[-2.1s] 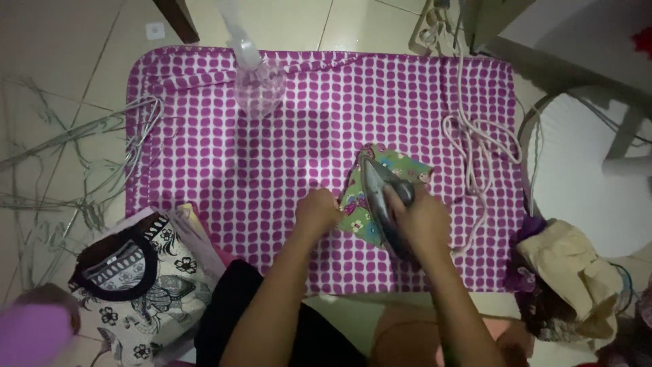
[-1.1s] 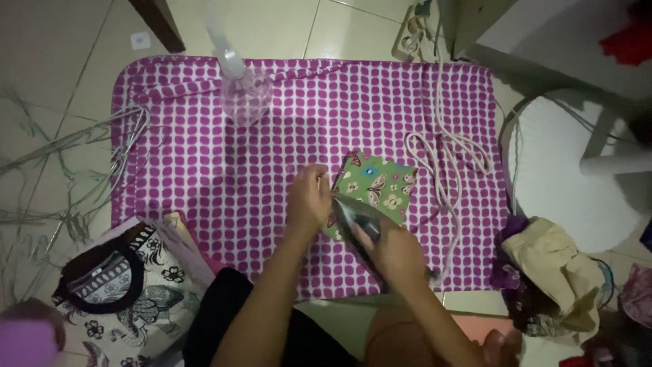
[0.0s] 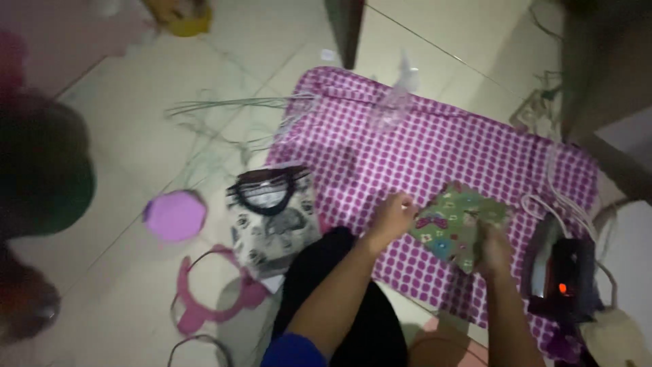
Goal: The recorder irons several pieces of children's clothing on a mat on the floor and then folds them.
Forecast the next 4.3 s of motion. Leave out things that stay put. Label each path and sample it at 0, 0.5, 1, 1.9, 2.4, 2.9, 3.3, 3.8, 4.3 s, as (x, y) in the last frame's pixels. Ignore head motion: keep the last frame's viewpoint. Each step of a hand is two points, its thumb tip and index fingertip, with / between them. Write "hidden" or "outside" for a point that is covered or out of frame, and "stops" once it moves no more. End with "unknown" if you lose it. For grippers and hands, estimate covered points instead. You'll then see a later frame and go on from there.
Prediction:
green butterfly-print garment: (456, 224) (307, 190) (255, 205) (248, 208) (253, 219) stops
purple Frozen-print dress: (570, 340) (570, 340) (570, 340) (570, 340) (570, 340) (570, 340) outside (468, 301) (430, 247)
cream garment: (614, 338) (614, 338) (614, 338) outside outside outside outside outside outside
left hand: (415, 206)/(411, 202) (212, 214)/(220, 211) (273, 206)/(266, 178) (322, 219)/(313, 187) (520, 344)/(511, 304) outside outside (536, 341)/(519, 327) (457, 295)/(450, 284)
right hand: (482, 220)/(483, 236) (318, 182)/(310, 178) (309, 179)/(322, 170) outside outside outside outside outside outside

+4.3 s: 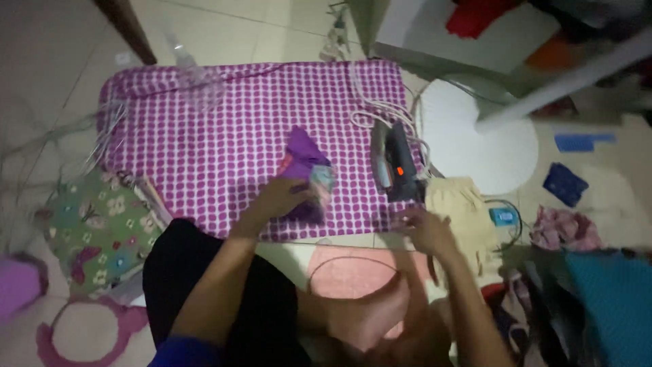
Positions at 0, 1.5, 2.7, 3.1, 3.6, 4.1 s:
purple Frozen-print dress: (306, 173) (237, 171) (255, 116) (241, 127) (280, 15) (267, 66)
left hand: (311, 192)/(308, 188) (167, 114)/(179, 140) (178, 101)/(168, 99) (197, 112)/(178, 96) outside outside
right hand: (394, 226)/(397, 217) (301, 160)/(300, 166) (277, 125)/(280, 125) (299, 124)/(299, 131) outside outside

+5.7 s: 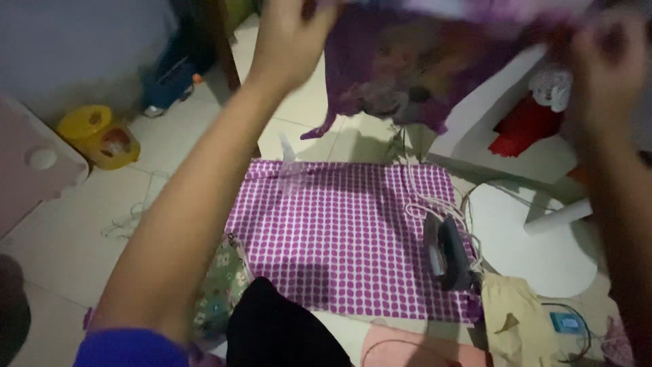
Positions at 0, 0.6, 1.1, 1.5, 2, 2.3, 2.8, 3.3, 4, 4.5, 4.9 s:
dark gray electric iron: (446, 253) (446, 253) (446, 253) (446, 253) (446, 253) (446, 253) (446, 253) (446, 253) (446, 253) (446, 253) (453, 225)
purple Frozen-print dress: (407, 66) (353, 193) (346, 197) (348, 182) stops
clear plastic spray bottle: (291, 171) (291, 171) (291, 171) (304, 155) (367, 213) (388, 283) (397, 309) (443, 318) (355, 200) (302, 162) (298, 165)
right hand: (571, 55)/(572, 55) (393, 269)/(393, 271) (383, 271)/(379, 261) (293, 155)/(312, 126) (346, 202)/(344, 188) (376, 270)/(366, 257) (382, 284)/(384, 289) (440, 306)/(432, 296) (333, 193)/(343, 183) (286, 159)/(298, 142) (428, 205)/(448, 196)

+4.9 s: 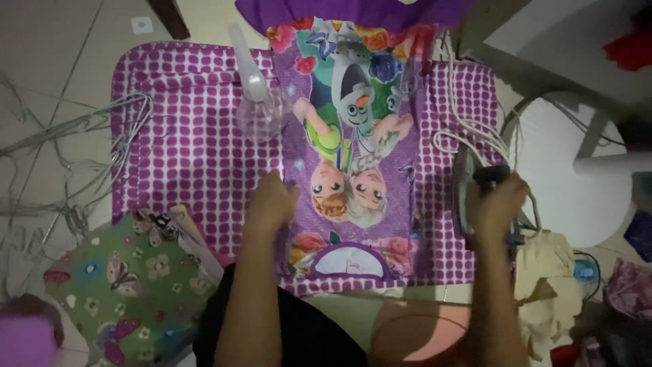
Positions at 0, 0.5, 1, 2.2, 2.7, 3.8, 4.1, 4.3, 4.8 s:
dark gray electric iron: (486, 199) (403, 207) (383, 154) (357, 183) (374, 254) (484, 229) stops
purple Frozen-print dress: (351, 138) (357, 144) (349, 143) (341, 147) (342, 157) (356, 152) (347, 154) (350, 156) (352, 194)
left hand: (296, 187)/(279, 181) (287, 203)/(278, 195) (277, 221)/(270, 213) (274, 169)/(266, 171) (284, 177)/(275, 178) (281, 200)/(274, 193) (314, 221)/(301, 208) (319, 220)/(307, 204) (315, 247)/(309, 229)
right hand: (467, 180)/(502, 171) (404, 202)/(428, 203) (369, 138)/(393, 138) (348, 176)/(371, 171) (371, 250)/(392, 235) (379, 273)/(398, 247) (372, 296)/(376, 284) (386, 296)/(389, 296) (399, 254)/(413, 242)

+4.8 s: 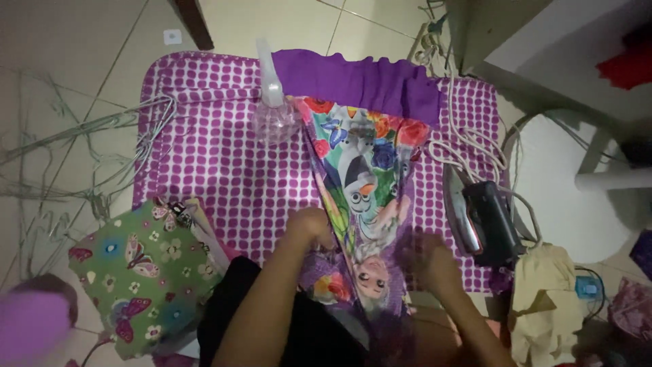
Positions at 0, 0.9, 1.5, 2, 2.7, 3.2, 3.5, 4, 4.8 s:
dark gray electric iron: (481, 219) (360, 235) (353, 220) (374, 145) (422, 178) (456, 224) (494, 227) (479, 250) (479, 250)
purple Frozen-print dress: (362, 194) (357, 184) (357, 185) (358, 187) (366, 184) (367, 184) (360, 193) (378, 237) hidden
left hand: (325, 245)/(320, 229) (294, 228)/(288, 215) (297, 225)/(285, 212) (295, 231)/(286, 215) (296, 231)/(286, 208) (296, 231)/(287, 217) (323, 203)/(302, 204) (299, 225)/(322, 212) unknown
right hand: (406, 252)/(420, 242) (354, 234)/(374, 221) (348, 220)/(362, 216) (361, 130)/(383, 129) (409, 171)/(434, 170) (442, 209)/(459, 214) (453, 194)/(469, 186) (490, 188)/(476, 194) unknown

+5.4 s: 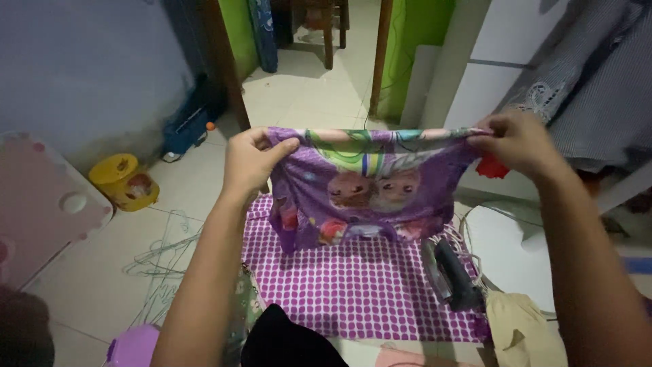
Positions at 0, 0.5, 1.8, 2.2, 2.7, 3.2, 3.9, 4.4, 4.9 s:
dark gray electric iron: (451, 273) (451, 273) (451, 273) (451, 273) (451, 273) (416, 263) (362, 267) (374, 280) (416, 242)
purple Frozen-print dress: (367, 183) (368, 216) (371, 200) (361, 288) (357, 260) (343, 248) (343, 248) (349, 247) (353, 255)
left hand: (294, 142)/(290, 138) (310, 153)/(306, 162) (350, 195)/(352, 187) (344, 335)/(343, 335) (343, 245)/(334, 238) (318, 237)/(313, 233) (319, 232)/(316, 230) (332, 242)/(329, 243) (345, 264)/(316, 251)
right hand: (479, 141)/(480, 138) (427, 143)/(429, 146) (414, 204)/(413, 196) (402, 342)/(394, 338) (405, 245)/(414, 242) (406, 241)/(426, 250) (344, 244)/(360, 250) (363, 257)/(380, 258) (394, 240)/(409, 227)

